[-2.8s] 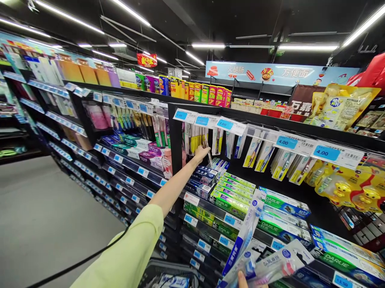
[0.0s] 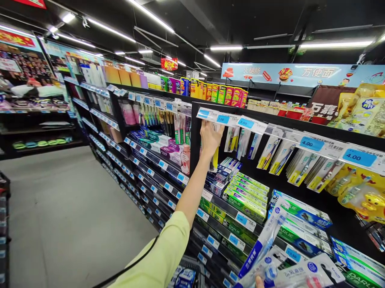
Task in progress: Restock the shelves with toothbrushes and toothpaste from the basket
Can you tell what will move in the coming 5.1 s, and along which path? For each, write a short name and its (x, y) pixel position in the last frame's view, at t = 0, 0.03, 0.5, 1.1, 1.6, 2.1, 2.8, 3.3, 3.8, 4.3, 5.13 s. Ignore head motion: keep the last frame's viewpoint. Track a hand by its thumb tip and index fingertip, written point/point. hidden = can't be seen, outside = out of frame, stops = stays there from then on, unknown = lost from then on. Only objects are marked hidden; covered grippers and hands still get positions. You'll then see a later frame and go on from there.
yellow toothbrush pack: (215, 152) (214, 152) (221, 146) (228, 140) (228, 140) (228, 140) (228, 140) hidden hidden hidden hidden
blue and white toothbrush pack: hidden hidden hidden (255, 237) (241, 222) (237, 216) (230, 180) (223, 152) (221, 151) (234, 153) (225, 149)
blue toothbrush pack: hidden hidden hidden (244, 273) (228, 260) (222, 257) (219, 253) (221, 254) (223, 253) (229, 255) (227, 252)
pink toothbrush pack: hidden hidden hidden (286, 274) (261, 254) (251, 245) (248, 247) (251, 253) (251, 252) (257, 256) (255, 253)

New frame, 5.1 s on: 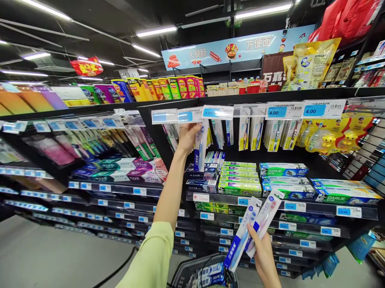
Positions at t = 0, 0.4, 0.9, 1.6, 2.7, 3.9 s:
blue and white toothbrush pack: (201, 146) (208, 144) (216, 137) (213, 139) hidden hidden
blue toothbrush pack: (242, 234) (245, 235) (244, 237) (225, 200) (204, 143) (218, 133)
left hand: (203, 123)/(201, 113) (203, 123)/(200, 114) (207, 123)/(203, 120) (220, 174)/(219, 163) (203, 121)/(203, 121) (219, 141)/(213, 132)
right hand: (249, 222)/(248, 218) (252, 223)/(250, 219) (249, 225)/(249, 221) (243, 221)/(242, 222) (246, 222)/(243, 221) (247, 225)/(242, 226)

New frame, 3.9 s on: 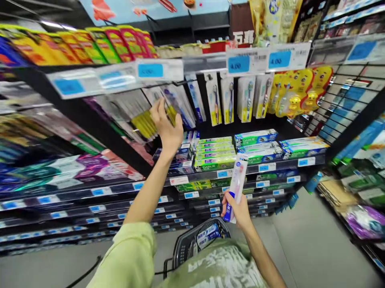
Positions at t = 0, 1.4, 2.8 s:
pink toothbrush pack: (236, 188) (168, 122) (175, 106)
left hand: (185, 116)/(175, 106) (159, 97)/(152, 82) (157, 140)/(154, 129)
right hand: (227, 194)/(224, 195) (222, 192)/(218, 194) (213, 197)/(214, 198)

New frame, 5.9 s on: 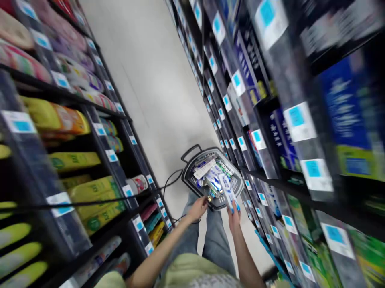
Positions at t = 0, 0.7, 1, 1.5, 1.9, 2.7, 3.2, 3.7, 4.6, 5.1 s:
blue and white toothpaste box: (228, 191) (254, 287) outside outside outside outside outside outside outside outside
right hand: (233, 202)/(233, 202) outside/(283, 285) outside outside outside outside outside outside outside outside

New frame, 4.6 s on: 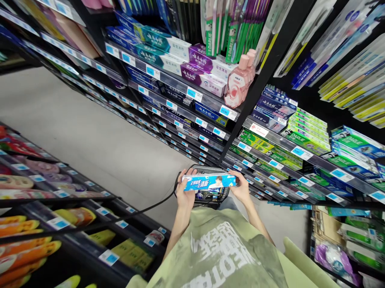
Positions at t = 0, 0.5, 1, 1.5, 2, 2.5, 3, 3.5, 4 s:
blue and white toothpaste box: (209, 182) (209, 181) (209, 183) (204, 187) (203, 186) (210, 179) (213, 175) (210, 179) (212, 184)
left hand: (186, 177)/(186, 170) (185, 176)/(185, 170) (181, 176)/(184, 171) (178, 182)/(179, 179) (177, 182)/(177, 179) (183, 183)/(185, 172) (197, 179)/(191, 168) (192, 175)/(190, 171) (196, 178)/(194, 174)
right hand: (230, 184)/(230, 175) (228, 184)/(228, 173) (224, 188)/(226, 177) (221, 189)/(222, 181) (220, 188)/(221, 180) unknown

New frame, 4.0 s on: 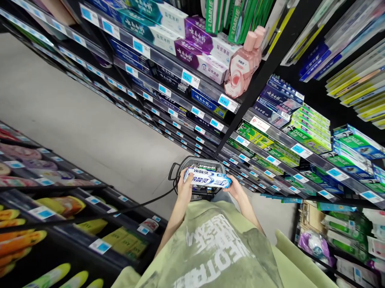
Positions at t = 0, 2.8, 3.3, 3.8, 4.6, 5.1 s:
left hand: (191, 172)/(189, 168) (194, 203)/(195, 203) (197, 202)/(198, 202) (195, 202)/(196, 201) (189, 186)/(188, 185) (187, 183)/(187, 183)

